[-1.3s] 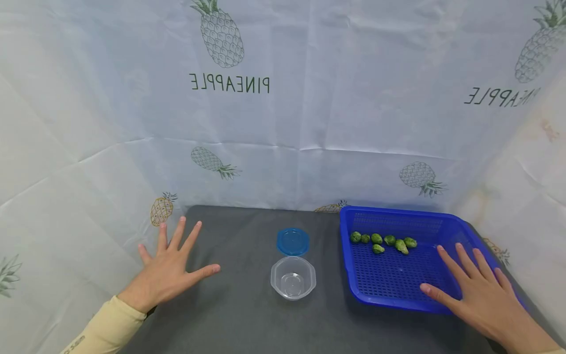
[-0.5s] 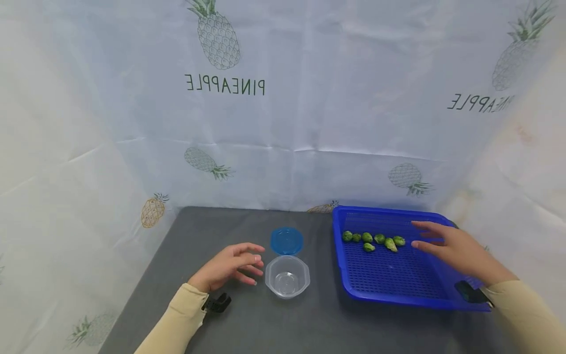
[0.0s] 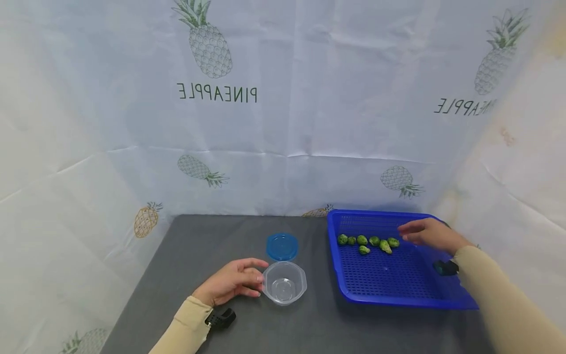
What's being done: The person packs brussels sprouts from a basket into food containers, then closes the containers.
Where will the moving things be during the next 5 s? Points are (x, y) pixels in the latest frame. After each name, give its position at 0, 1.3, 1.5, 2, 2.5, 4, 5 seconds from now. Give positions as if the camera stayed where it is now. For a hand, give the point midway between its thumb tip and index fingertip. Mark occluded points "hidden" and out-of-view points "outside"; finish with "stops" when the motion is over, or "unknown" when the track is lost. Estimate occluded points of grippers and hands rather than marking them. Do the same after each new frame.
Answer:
round green brussels sprout: (394, 242) (394, 242) (390, 242) (390, 243) (391, 242) (272, 281) (278, 295)
right hand: (404, 236) (398, 244) (397, 244) (397, 245) (397, 244) (270, 287) (267, 288)

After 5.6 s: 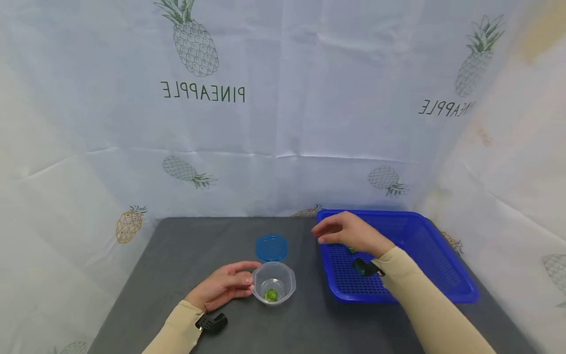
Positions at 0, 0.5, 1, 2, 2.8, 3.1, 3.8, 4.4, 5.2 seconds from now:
elongated pale green brussels sprout: (374, 245) (374, 245) (374, 245) (374, 245) (321, 237) (285, 253) (267, 277) (263, 284) (264, 284)
right hand: (316, 241) (366, 237) (375, 239) (374, 244) (320, 237) (284, 254) (262, 281) (261, 279) (338, 230)

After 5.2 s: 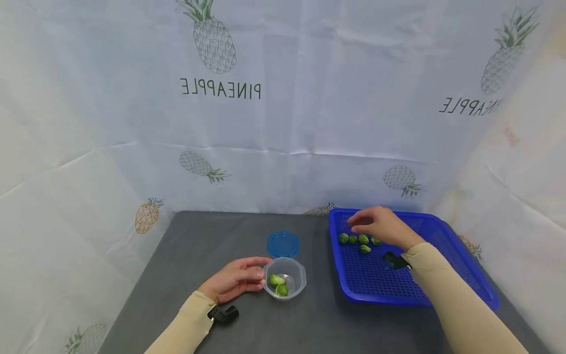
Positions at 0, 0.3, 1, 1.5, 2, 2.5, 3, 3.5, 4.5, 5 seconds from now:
dark green brussels sprout: (376, 241) (376, 241) (376, 241) (374, 240) (375, 242) (363, 238) (306, 257) (290, 273) (289, 282) (289, 282)
right hand: (351, 229) (374, 233) (385, 241) (379, 241) (380, 242) (365, 237) (307, 259) (288, 278) (293, 278) (361, 234)

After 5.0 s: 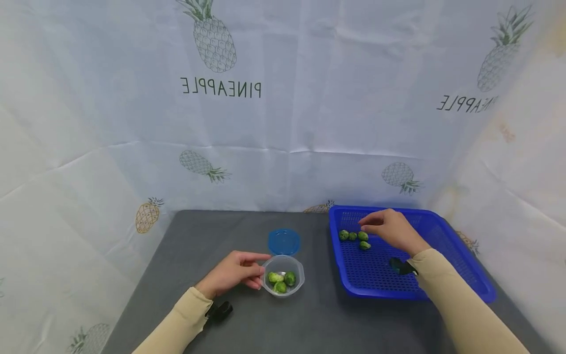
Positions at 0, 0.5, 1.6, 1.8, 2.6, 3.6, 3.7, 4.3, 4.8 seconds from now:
round green brussels sprout: (363, 236) (363, 236) (360, 235) (361, 234) (366, 230) (288, 259) (285, 261) (280, 266) (282, 268)
right hand: (361, 231) (373, 235) (364, 237) (364, 238) (367, 233) (287, 264) (284, 267) (278, 268) (316, 240)

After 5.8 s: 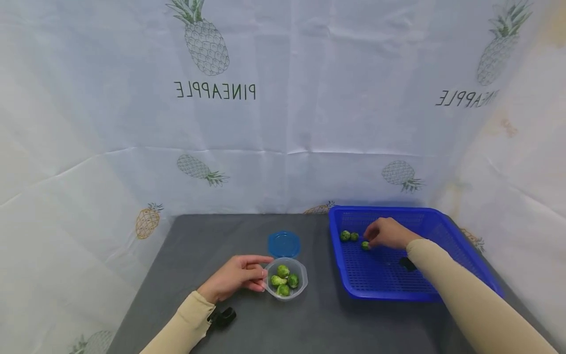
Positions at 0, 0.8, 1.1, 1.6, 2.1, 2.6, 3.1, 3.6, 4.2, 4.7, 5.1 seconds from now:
small oval brussels sprout: (365, 245) (364, 244) (359, 240) (341, 240) (287, 263) (273, 277) (272, 285) (277, 283) stops
right hand: (368, 246) (364, 248) (360, 244) (341, 243) (287, 266) (270, 284) (268, 286) (290, 253) (352, 232) (357, 237) (358, 240)

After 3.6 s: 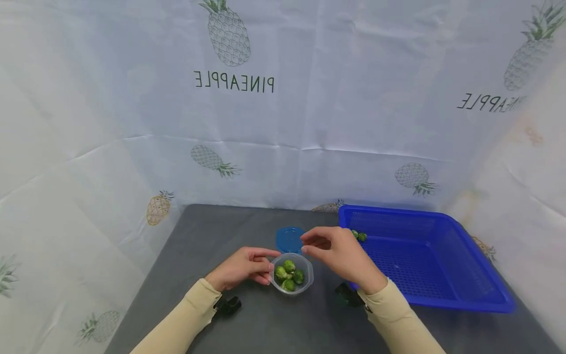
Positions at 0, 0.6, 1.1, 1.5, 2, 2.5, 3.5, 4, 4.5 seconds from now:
small dark green brussels sprout: (363, 237) (363, 237) (363, 237) (365, 238) (366, 239) (367, 241) (293, 274) stops
right hand: (301, 249) (362, 233) (366, 238) (367, 240) (366, 242) (367, 245) (290, 279) (282, 284) (302, 269)

